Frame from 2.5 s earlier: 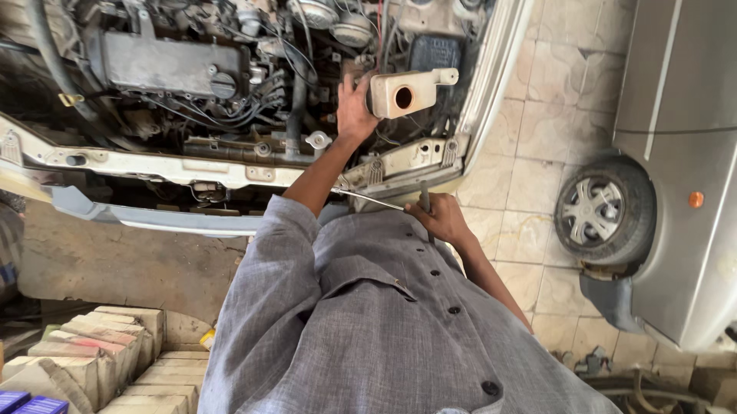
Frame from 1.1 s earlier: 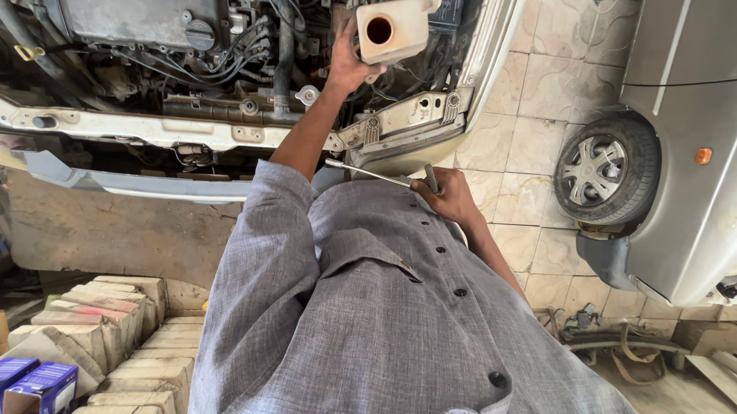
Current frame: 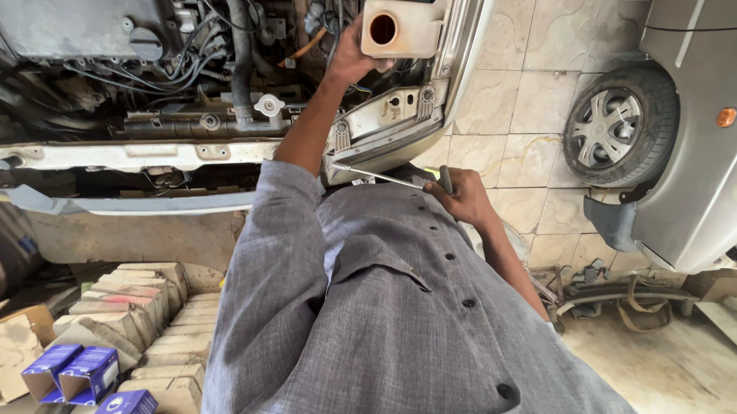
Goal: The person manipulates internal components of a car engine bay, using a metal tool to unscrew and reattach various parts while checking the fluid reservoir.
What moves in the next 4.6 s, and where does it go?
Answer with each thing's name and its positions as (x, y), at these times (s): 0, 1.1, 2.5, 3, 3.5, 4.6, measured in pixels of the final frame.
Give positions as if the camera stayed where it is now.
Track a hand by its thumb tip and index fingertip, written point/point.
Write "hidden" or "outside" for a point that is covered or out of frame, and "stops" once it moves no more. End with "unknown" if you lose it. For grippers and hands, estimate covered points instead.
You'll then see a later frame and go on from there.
white plastic coolant reservoir: (401, 30) (379, 27) (391, 31) (400, 30) (390, 32) (386, 29)
left hand: (394, 62)/(386, 14) (398, 57)/(374, 38) (405, 54)/(365, 46) (393, 63)/(355, 14) (389, 66)/(358, 28) (375, 58)/(364, 10)

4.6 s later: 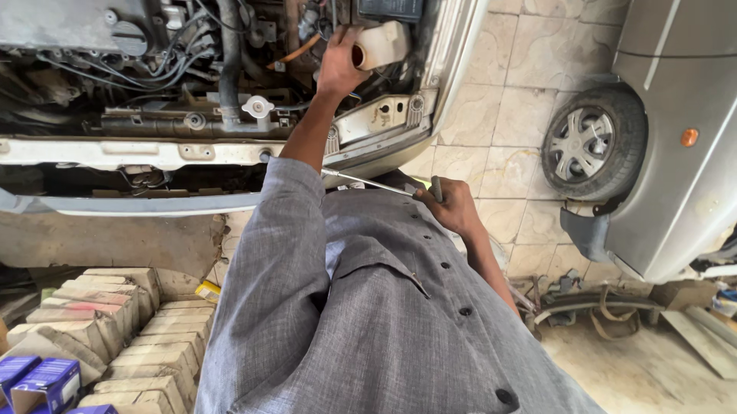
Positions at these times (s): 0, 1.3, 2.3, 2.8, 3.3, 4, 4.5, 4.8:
white plastic coolant reservoir: (381, 46) (383, 42) (384, 42) (395, 50) (401, 43) (400, 36) (396, 55) (396, 55)
metal T-handle socket wrench: (386, 186) (388, 186) (390, 186) (390, 187) (393, 190) (399, 188) (401, 180) (403, 171)
left hand: (370, 73)/(361, 27) (351, 50)/(354, 28) (354, 53)/(373, 18) (360, 58)/(381, 27) (368, 53)/(371, 32) (368, 60)/(382, 17) (421, 78)/(410, 57) (437, 188)/(432, 181)
right hand: (417, 192)/(435, 201) (420, 192)/(437, 202) (421, 191)/(436, 199) (419, 190)/(439, 201) (420, 192)/(442, 203) (425, 191)/(446, 202) (432, 186)/(446, 194) (444, 177)/(451, 184)

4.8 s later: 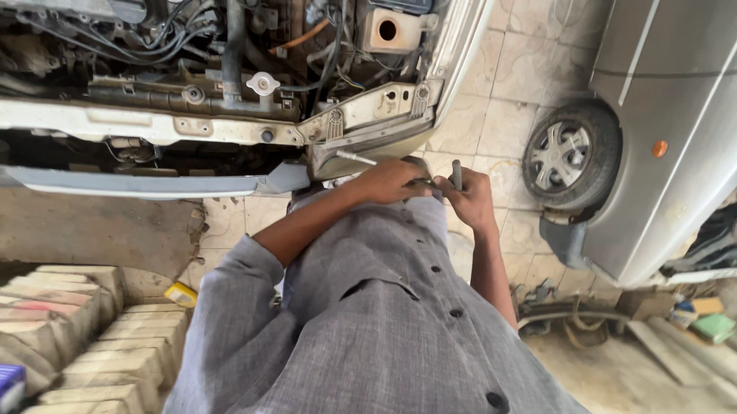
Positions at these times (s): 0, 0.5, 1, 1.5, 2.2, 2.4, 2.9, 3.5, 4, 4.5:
white plastic coolant reservoir: (394, 31) (394, 31) (394, 31) (394, 31) (438, 58) (442, 58) (448, 55) (446, 55) (447, 57) (455, 48)
metal T-handle socket wrench: (397, 171) (378, 208) (385, 161) (395, 104) (435, 115) (445, 118) (468, 124) (470, 124) hidden hidden
left hand: (429, 191)/(424, 185) (410, 168)/(406, 157) (393, 169)/(392, 170) (406, 109)/(400, 109) (430, 61)/(402, 64) (432, 63)/(407, 63) (440, 50)/(417, 54) (429, 52)/(424, 59) (433, 55)/(426, 58) (439, 49)/(438, 53)
right hand: (437, 181)/(442, 190) (499, 101)/(498, 92) (480, 8)/(472, 1) (476, 34)/(469, 37) (477, 54)/(472, 56) (476, 53)/(472, 56) (479, 47)/(473, 54) (475, 56)/(466, 54) (486, 48)/(474, 57) (484, 50)/(467, 62)

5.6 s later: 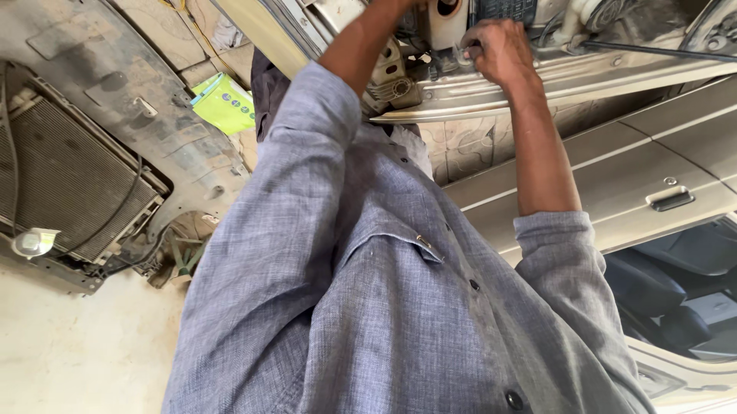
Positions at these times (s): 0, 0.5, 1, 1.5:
white plastic coolant reservoir: hidden hidden (458, 5) outside
right hand: (470, 47)/(463, 42) (476, 45)/(470, 39) (481, 39)/(474, 30) (482, 32)/(477, 24)

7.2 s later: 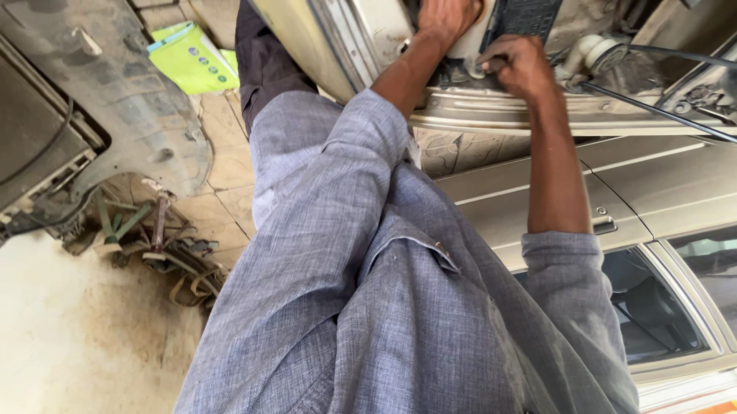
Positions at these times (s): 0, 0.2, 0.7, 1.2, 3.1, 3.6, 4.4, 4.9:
right hand: (495, 64)/(478, 57) (492, 68)/(476, 59) (482, 84)/(479, 62) (486, 79)/(479, 68) (478, 83)/(463, 65) (479, 73)/(466, 63) (483, 71)/(469, 61) (485, 64)/(468, 58)

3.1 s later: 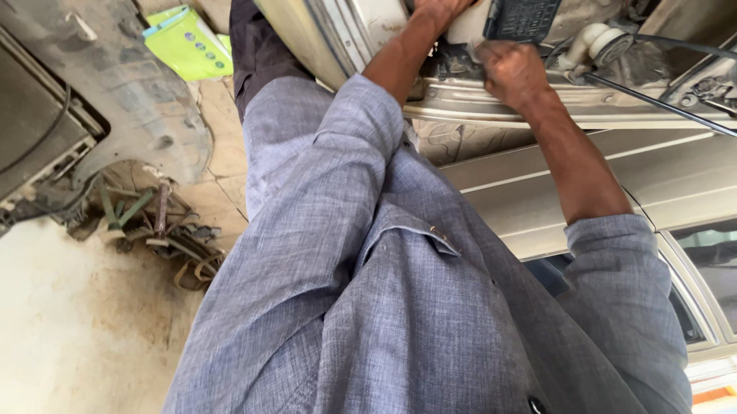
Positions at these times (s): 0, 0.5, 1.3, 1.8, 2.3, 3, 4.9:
white plastic coolant reservoir: hidden hidden (484, 15) (483, 13) (476, 15) (479, 16) outside
right hand: (494, 71)/(479, 52) (496, 60)/(483, 49) (500, 58)/(486, 47) (503, 51)/(485, 45) (490, 48)/(482, 42) (473, 52)/(491, 59) unknown

